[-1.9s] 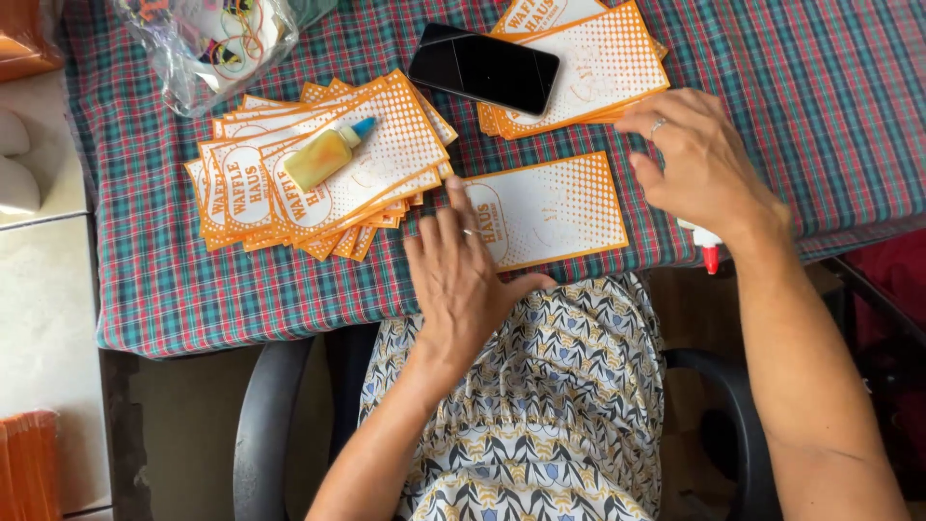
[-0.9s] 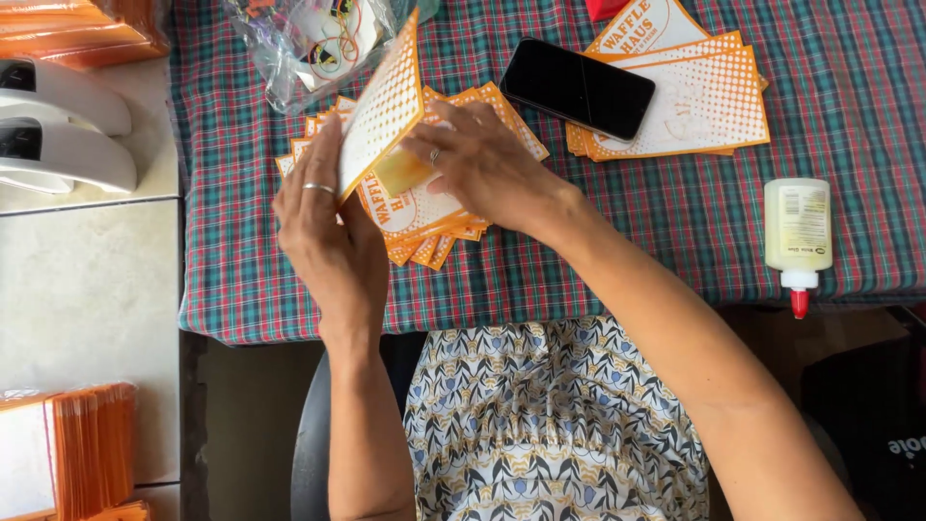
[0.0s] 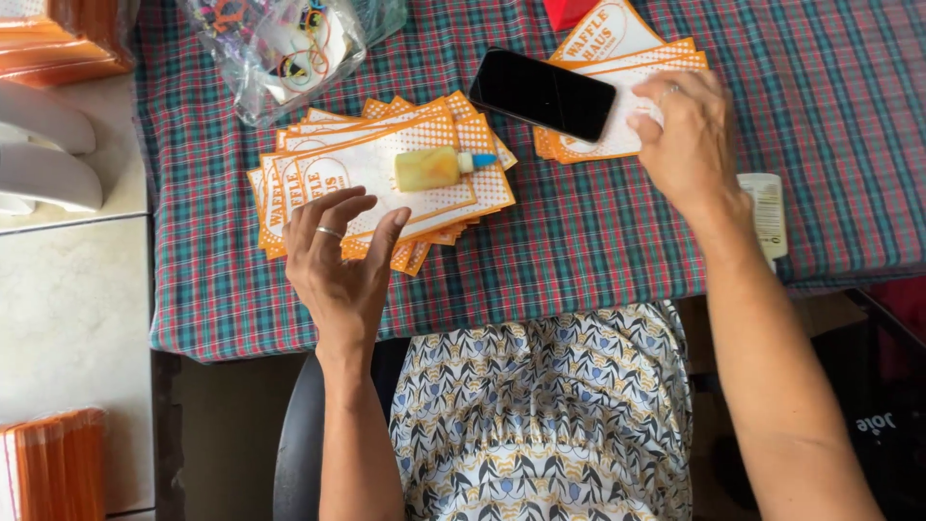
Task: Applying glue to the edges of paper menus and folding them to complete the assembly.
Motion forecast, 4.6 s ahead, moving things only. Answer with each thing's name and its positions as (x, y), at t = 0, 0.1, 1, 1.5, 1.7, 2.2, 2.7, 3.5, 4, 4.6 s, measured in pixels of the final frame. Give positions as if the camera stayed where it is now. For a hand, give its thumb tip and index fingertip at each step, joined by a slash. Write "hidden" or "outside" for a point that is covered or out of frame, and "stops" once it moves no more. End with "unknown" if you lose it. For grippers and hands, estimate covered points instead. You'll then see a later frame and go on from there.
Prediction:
large glue bottle with red tip: (762, 221) (762, 221) (762, 221) (762, 221) (762, 221) (762, 221) (769, 224) (773, 190) (774, 209) (786, 249)
orange and white paper menu: (634, 104) (627, 99) (606, 237) (605, 233) (608, 229) (614, 234) (595, 230) (593, 219) stops
left hand: (404, 211)/(375, 204) (422, 205)/(398, 199) (611, 244)/(617, 226) (598, 262)/(603, 233) (602, 239)/(604, 227) (711, 325)/(678, 316) (650, 244)/(630, 208) (655, 258)/(629, 184) stops
right hand: (635, 119)/(637, 91) (650, 147)/(655, 103) (639, 281)/(627, 268) (728, 256)/(708, 234) (736, 252)/(717, 238) (684, 245)/(643, 205) (744, 237)/(761, 200) (737, 195)/(771, 171) (741, 217)/(770, 199) (760, 256)/(789, 235)

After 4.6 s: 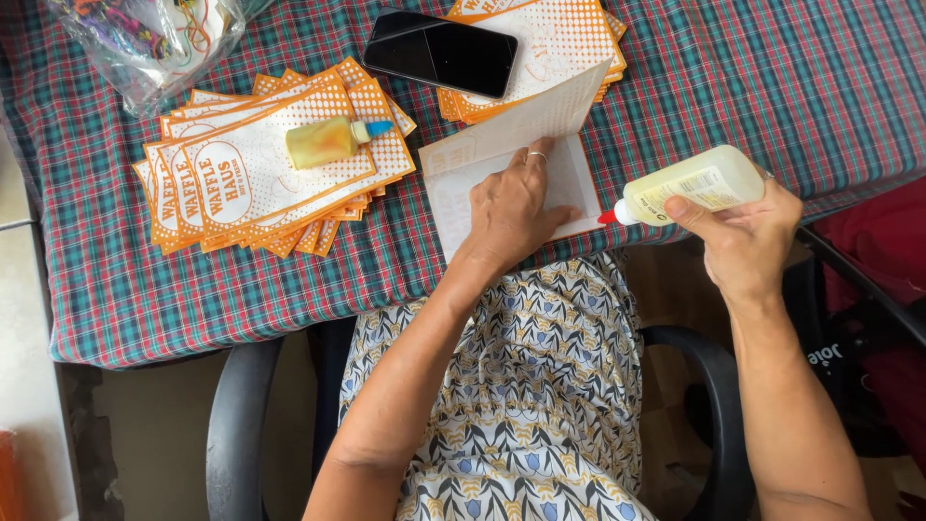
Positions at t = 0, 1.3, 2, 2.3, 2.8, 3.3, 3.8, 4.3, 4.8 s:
large glue bottle with red tip: (689, 188) (680, 174) (687, 158) stops
left hand: (576, 213)/(544, 142) (513, 260)/(512, 272) (474, 252)/(474, 246) (472, 250)/(472, 244) (482, 267)/(474, 246) (566, 207)/(532, 149) (570, 241)/(488, 137) (557, 237)/(520, 158) (571, 261)/(525, 147)
right hand: (670, 199)/(697, 175) (684, 158)/(711, 99) (588, 219)/(577, 218) (584, 221)/(575, 220) (596, 224)/(567, 144) (591, 232)/(571, 142) (596, 231)/(573, 141) (528, 220)/(542, 132) (525, 213)/(558, 123)

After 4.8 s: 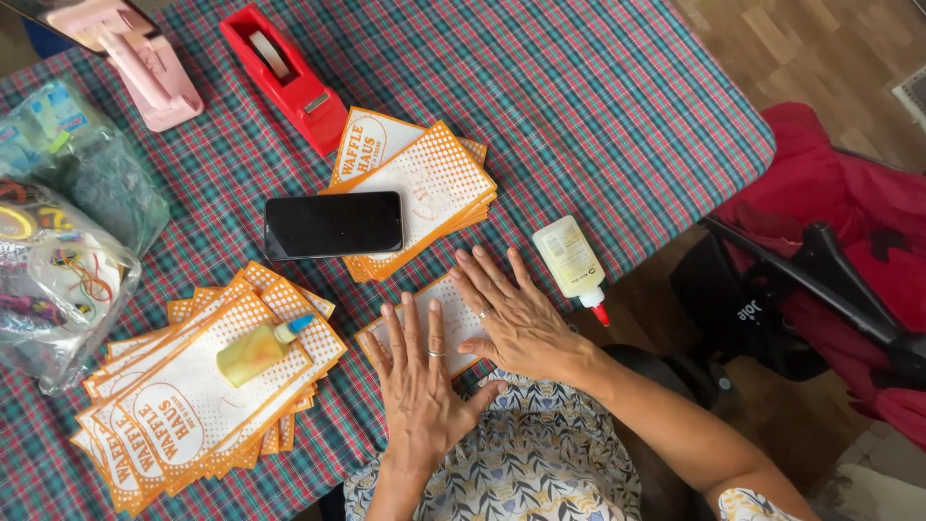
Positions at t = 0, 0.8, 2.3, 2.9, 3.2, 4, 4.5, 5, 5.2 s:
large glue bottle with red tip: (572, 265) (572, 265) (572, 265) (572, 265) (572, 265) (572, 265) (565, 264) (561, 224) (527, 233)
orange and white paper menu: (431, 333) (234, 367) (214, 374) stops
orange and white paper menu: (417, 195) (417, 195) (417, 195) (444, 217) (436, 334) (431, 309) (423, 297) stops
left hand: (505, 381)/(432, 304) (195, 483)/(182, 398) (272, 416)/(223, 406) (332, 389)/(307, 381) (370, 372)/(361, 359) (427, 318)/(422, 312) (460, 316)/(460, 310) (480, 304)/(444, 255) (481, 308)/(444, 255)
right hand: (454, 344)/(454, 270) (487, 216)/(433, 198) (452, 237)/(429, 192) (492, 227)/(472, 235) (497, 333)/(470, 342) (514, 302)/(474, 308) (550, 259)/(563, 210) (557, 237)/(579, 195) (514, 243)/(541, 216)

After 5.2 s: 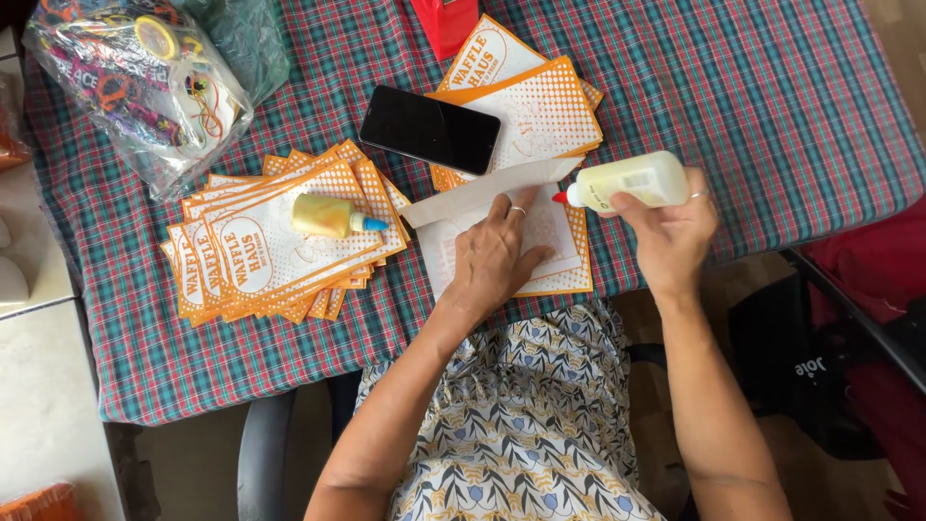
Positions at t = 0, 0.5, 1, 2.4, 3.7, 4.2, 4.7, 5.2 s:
large glue bottle with red tip: (628, 184) (619, 172) (640, 231) (680, 198) (672, 197) stops
left hand: (548, 254)/(530, 190) (546, 256)/(530, 191) (546, 255)/(528, 192) (563, 325)/(565, 320) (455, 298)/(455, 293) (458, 300)/(455, 293) (544, 236)/(533, 230) (426, 271)/(425, 217)
right hand: (609, 193)/(647, 172) (601, 177)/(636, 158) (626, 239)/(657, 217) (689, 171)/(708, 156) (561, 268)/(548, 263) (559, 267)/(549, 255) (565, 271)/(546, 192) (562, 266)/(545, 187)

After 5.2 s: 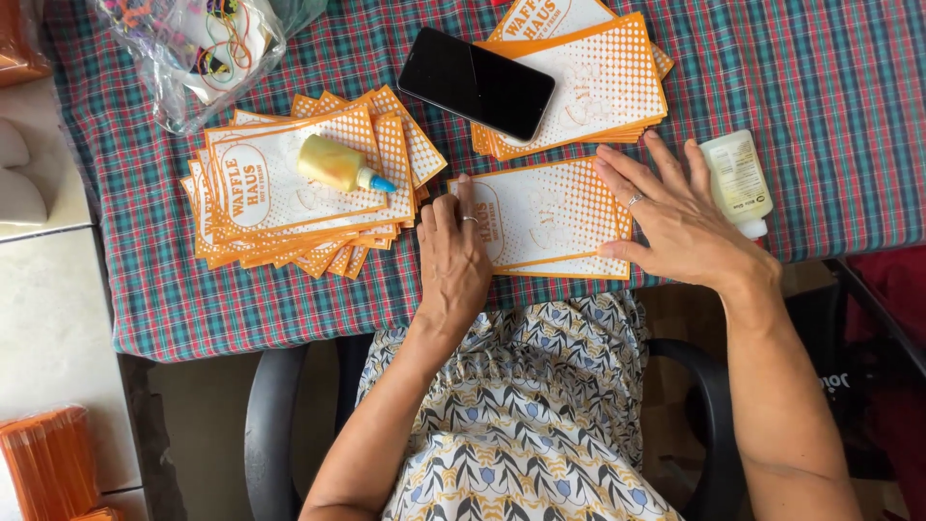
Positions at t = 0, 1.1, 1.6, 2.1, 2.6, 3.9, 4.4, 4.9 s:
large glue bottle with red tip: (738, 185) (738, 185) (738, 185) (738, 185) (799, 182) (703, 170) (700, 156) (711, 229)
small yellow glue bottle with blue tip: (340, 165) (153, 105) (327, 149) (332, 157) stops
orange and white paper menu: (540, 214) (361, 134) (344, 162) stops
orange and white paper menu: (547, 240) (547, 240) (547, 240) (559, 216) (553, 209) (541, 200) stops
left hand: (455, 238)/(461, 180) (160, 149)/(120, 106) (372, 189)/(369, 153) (518, 265)/(529, 253) (526, 205)/(516, 193) (579, 233)/(575, 156) (586, 237)/(577, 162) (583, 238)/(576, 164)
right hand: (603, 249)/(597, 161) (386, 188)/(346, 174) (536, 227)/(525, 212) (740, 202)/(770, 179) (790, 197)/(842, 173) (679, 175)/(732, 153) (682, 163)/(732, 147) (696, 238)/(739, 217)

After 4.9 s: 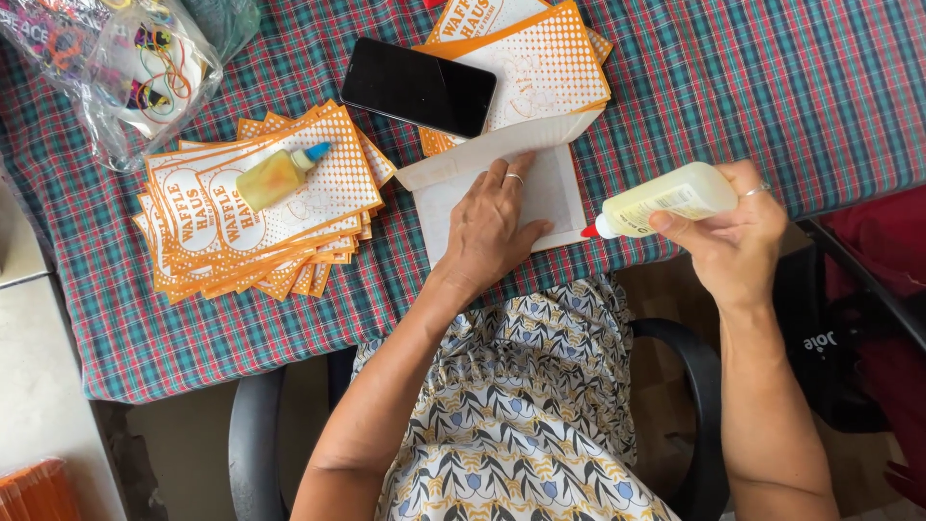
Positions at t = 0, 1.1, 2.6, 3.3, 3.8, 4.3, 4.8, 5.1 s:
large glue bottle with red tip: (666, 203) (578, 217) (675, 169) stops
small yellow glue bottle with blue tip: (278, 177) (278, 177) (278, 177) (278, 177) (278, 177) (278, 177) (304, 108) (285, 132)
orange and white paper menu: (498, 195) (491, 210) (504, 204) (507, 200) (506, 223) (268, 230) (214, 187) (255, 201)
left hand: (547, 226)/(529, 154) (500, 192)/(519, 216) (462, 271)/(464, 266) (539, 235)/(501, 164) (559, 314)/(539, 200) (209, 294)/(244, 215) (232, 229)/(224, 166) (339, 251)/(289, 182)
right hand: (652, 213)/(692, 188) (580, 228)/(629, 168) (579, 234)/(561, 172) (578, 243)/(560, 155) (613, 156)/(583, 112) (378, 169)/(358, 134) (322, 127)/(306, 98) (307, 159)/(291, 117)

